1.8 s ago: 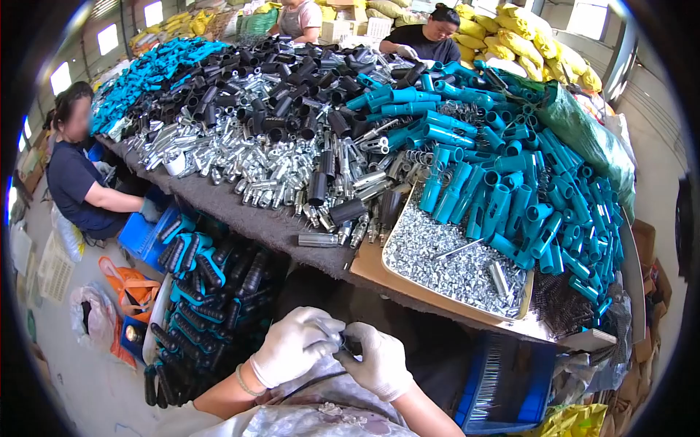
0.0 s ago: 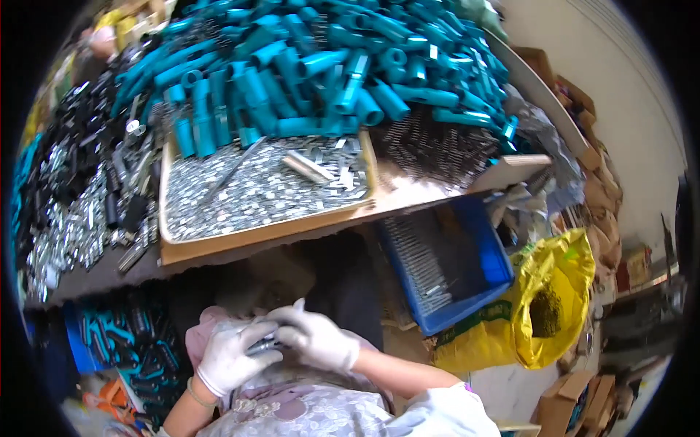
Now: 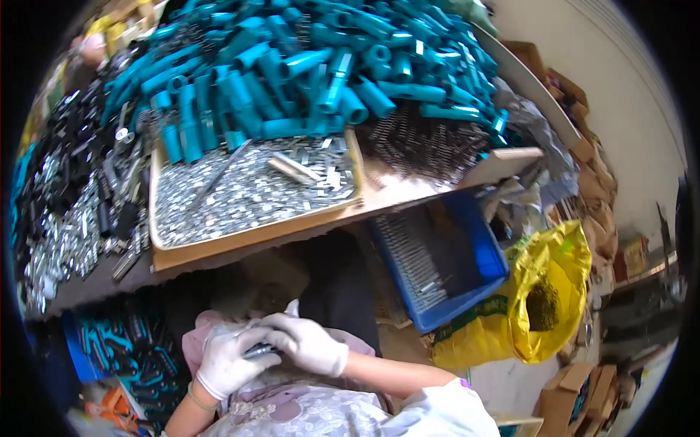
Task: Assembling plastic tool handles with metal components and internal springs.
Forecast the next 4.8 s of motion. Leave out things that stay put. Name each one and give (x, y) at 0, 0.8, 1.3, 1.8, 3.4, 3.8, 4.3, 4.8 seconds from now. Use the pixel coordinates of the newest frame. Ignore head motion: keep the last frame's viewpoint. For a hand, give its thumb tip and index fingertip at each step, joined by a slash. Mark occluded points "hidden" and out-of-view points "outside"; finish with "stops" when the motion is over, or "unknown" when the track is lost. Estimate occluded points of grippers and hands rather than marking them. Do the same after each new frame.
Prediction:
metal shaft assembly: (258, 351) (250, 333) (251, 327) (247, 311) (229, 366) (222, 349) (229, 343) (193, 345)
thin metal rod: hidden hidden hidden (278, 318) (256, 346) hidden hidden hidden
left hand: (276, 360)/(271, 340) (251, 348)/(249, 334) (251, 340)/(248, 326) (257, 341)/(238, 316) (228, 380)/(218, 361) (226, 369)/(215, 349) (225, 359)/(213, 340) (202, 351)/(191, 339)
right hand: (268, 336)/(261, 327) (384, 226)/(381, 218) (388, 221)/(390, 214) (298, 319)/(295, 310) (249, 355)/(245, 339) (265, 318)/(254, 303) (257, 348)/(249, 329) (229, 320)/(212, 308)

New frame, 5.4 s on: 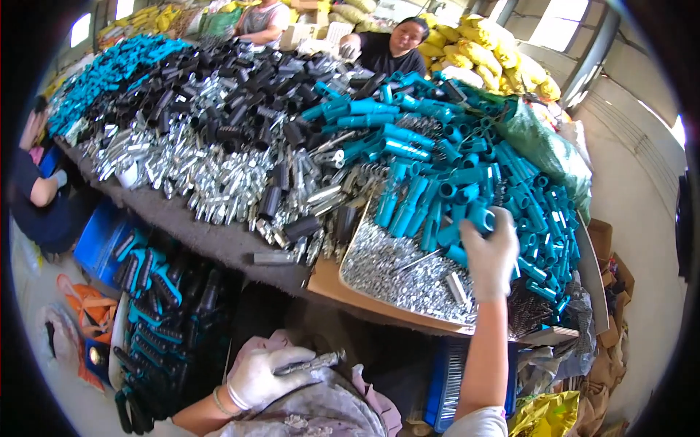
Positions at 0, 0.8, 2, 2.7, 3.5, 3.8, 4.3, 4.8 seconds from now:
metal shaft assembly: (312, 363) (309, 405) hidden hidden hidden hidden hidden hidden
teal slotted plastic tube: (470, 224) (347, 398) (354, 384) (335, 386) (331, 383) (338, 387) hidden hidden
dark coil spring: hidden hidden (480, 289) (358, 378) (342, 379) hidden hidden hidden
left hand: (305, 379)/(308, 359) (330, 417)/(336, 390) (337, 400)/(346, 377) (322, 400)/(325, 380) (328, 394)/(328, 375) (329, 395)/(325, 385) (355, 397)/(352, 385) (359, 395)/(361, 382)
right hand: (467, 222)/(483, 217) (355, 405)/(348, 382) (477, 291)/(482, 286) (366, 380)/(366, 372) (352, 387)/(353, 381) (345, 401)/(347, 384) (363, 394)/(357, 384) (371, 384)/(375, 380)

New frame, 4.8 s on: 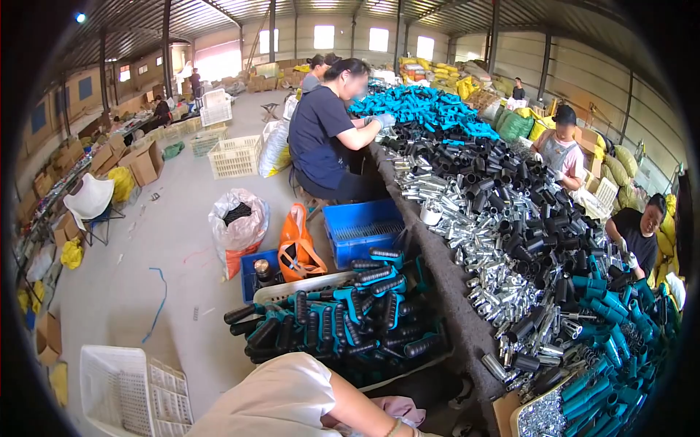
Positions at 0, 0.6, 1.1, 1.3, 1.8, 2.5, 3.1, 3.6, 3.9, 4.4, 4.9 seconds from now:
teal slotted plastic tube: hidden outside outside outside outside (477, 434) outside outside outside outside outside
left hand: outside outside outside outside outside outside/(476, 428) outside outside outside outside outside/(473, 435)

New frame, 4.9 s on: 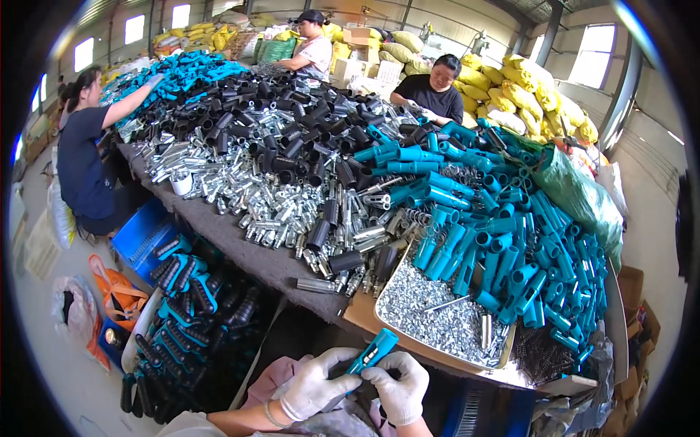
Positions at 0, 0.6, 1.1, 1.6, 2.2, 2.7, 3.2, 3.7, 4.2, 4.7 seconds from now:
teal slotted plastic tube: (372, 353) (315, 340) (273, 306) (273, 310) (348, 413) (386, 404) (381, 385) (364, 328) (333, 347) (339, 385)
black plastic sleeve: hidden hidden hidden (346, 170) (377, 396) (384, 404) (383, 386) (351, 328) (327, 348) (342, 385)
dark coil spring: hidden hidden hidden hidden hidden (515, 355) (411, 383) (384, 362) (361, 342) (372, 379)
teal pistol-grip handle: hidden hidden hidden hidden hidden hidden hidden (482, 136) (477, 175) (426, 369)
left hand: (357, 380)/(357, 355) (301, 361)/(312, 340) (247, 314)/(281, 312) (257, 319)/(280, 314) (364, 405)/(366, 384) (375, 419)/(385, 394) (376, 401)/(388, 372) (349, 350)/(352, 316) (327, 366)/(332, 332) (338, 406)/(343, 368)
right hand: (362, 371)/(376, 369) (302, 350)/(313, 327) (283, 307)/(296, 287) (331, 201)/(339, 196) (374, 405)/(391, 371) (500, 359)/(502, 350) (419, 382)/(416, 378) (477, 137)/(480, 132) (485, 196)/(499, 171) (426, 389)/(449, 369)

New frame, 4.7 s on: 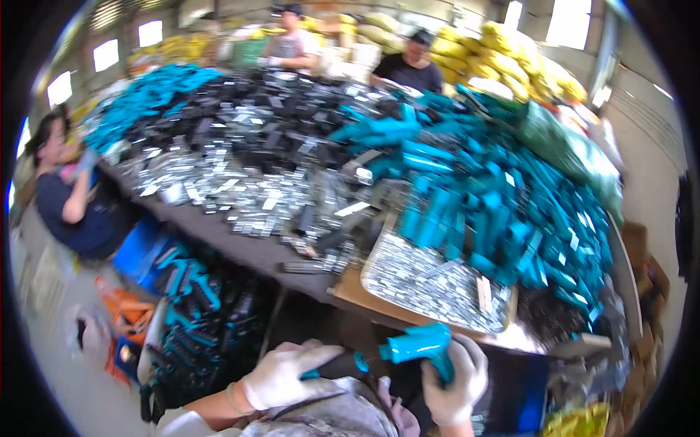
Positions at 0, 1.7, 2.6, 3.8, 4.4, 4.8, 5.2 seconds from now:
teal pistol-grip handle: (427, 344) hidden hidden (345, 377) (407, 396) (424, 394) (432, 390)
silver metal fitting: hidden hidden hidden (265, 210) (314, 369) (308, 364) (329, 383)
left hand: (340, 388)/(341, 349) (339, 380)/(337, 369) (328, 396)/(336, 384) (265, 219)/(268, 215) (312, 359)/(317, 357) (315, 365)/(319, 360) (329, 401)/(336, 395)
right hand: (429, 365)/(449, 342) (443, 367)/(436, 336) (411, 366)/(387, 362) (337, 382)/(332, 355) (329, 387)/(333, 362) (339, 390)/(344, 364) (352, 407)/(352, 383)

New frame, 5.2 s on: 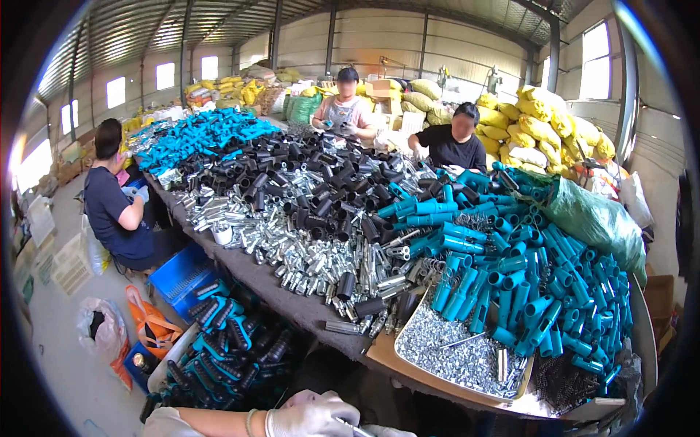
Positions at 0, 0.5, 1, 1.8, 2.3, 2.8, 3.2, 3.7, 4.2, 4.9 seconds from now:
left hand: outside/(350, 435) (342, 420)/(344, 416) (339, 428)/(347, 421) (343, 419)/(350, 412) (353, 428)/(362, 417) outside/(388, 414) (354, 433)/(369, 416) (361, 430)/(361, 419) (376, 432)/(373, 422) (373, 426)/(373, 420)
right hand: outside/(365, 428) outside/(364, 420) outside/(361, 422) outside/(364, 424) outside/(376, 423) (447, 408)/(440, 407) (417, 389)/(407, 390) (419, 378)/(415, 377) (382, 398)/(383, 392) (381, 399)/(381, 395)

